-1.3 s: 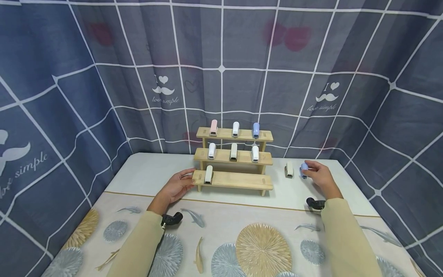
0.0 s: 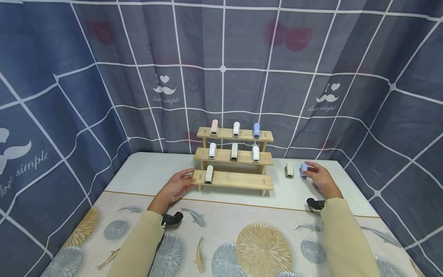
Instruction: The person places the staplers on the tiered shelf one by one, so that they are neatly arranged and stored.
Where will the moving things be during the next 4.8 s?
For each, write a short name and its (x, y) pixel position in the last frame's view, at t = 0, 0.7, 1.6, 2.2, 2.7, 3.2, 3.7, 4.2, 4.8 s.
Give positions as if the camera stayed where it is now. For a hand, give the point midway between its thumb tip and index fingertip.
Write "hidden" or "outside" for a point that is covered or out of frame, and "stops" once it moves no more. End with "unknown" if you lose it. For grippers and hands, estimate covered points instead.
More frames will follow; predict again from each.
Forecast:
small blue stapler: (304, 171) (303, 171) (302, 172) (299, 173) (298, 175) (295, 177) (289, 180) (281, 182) (269, 183)
right hand: (306, 168) (303, 169) (302, 170) (299, 172) (298, 174) (295, 176) (290, 179) (281, 182) (269, 184)

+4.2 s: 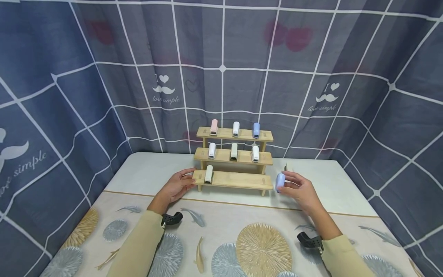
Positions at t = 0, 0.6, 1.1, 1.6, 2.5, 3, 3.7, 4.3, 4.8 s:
small blue stapler: (280, 182) (269, 183) (257, 183) (249, 182) (238, 178) (233, 176) stops
right hand: (280, 182) (269, 183) (257, 183) (248, 183) (237, 178) (232, 175) stops

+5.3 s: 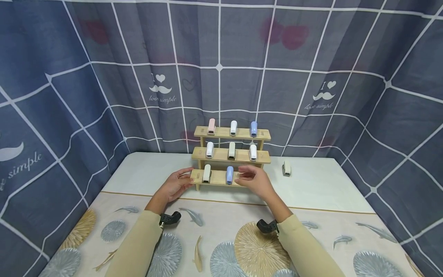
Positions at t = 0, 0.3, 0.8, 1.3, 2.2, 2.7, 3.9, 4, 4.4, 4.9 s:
right hand: (236, 175) (241, 177) (252, 177) (268, 175) (287, 168) stops

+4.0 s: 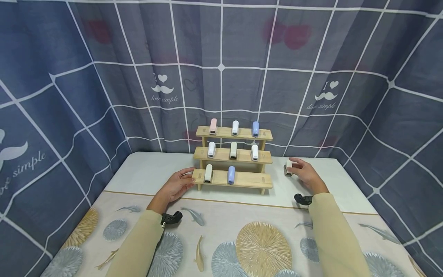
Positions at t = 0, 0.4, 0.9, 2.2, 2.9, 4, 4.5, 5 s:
small cream stapler: (289, 167) (288, 167) (288, 168) (286, 169) (285, 170) (277, 178) (269, 179) (259, 180)
right hand: (289, 164) (289, 165) (288, 165) (286, 167) (286, 168) (275, 178) (268, 180) (258, 180)

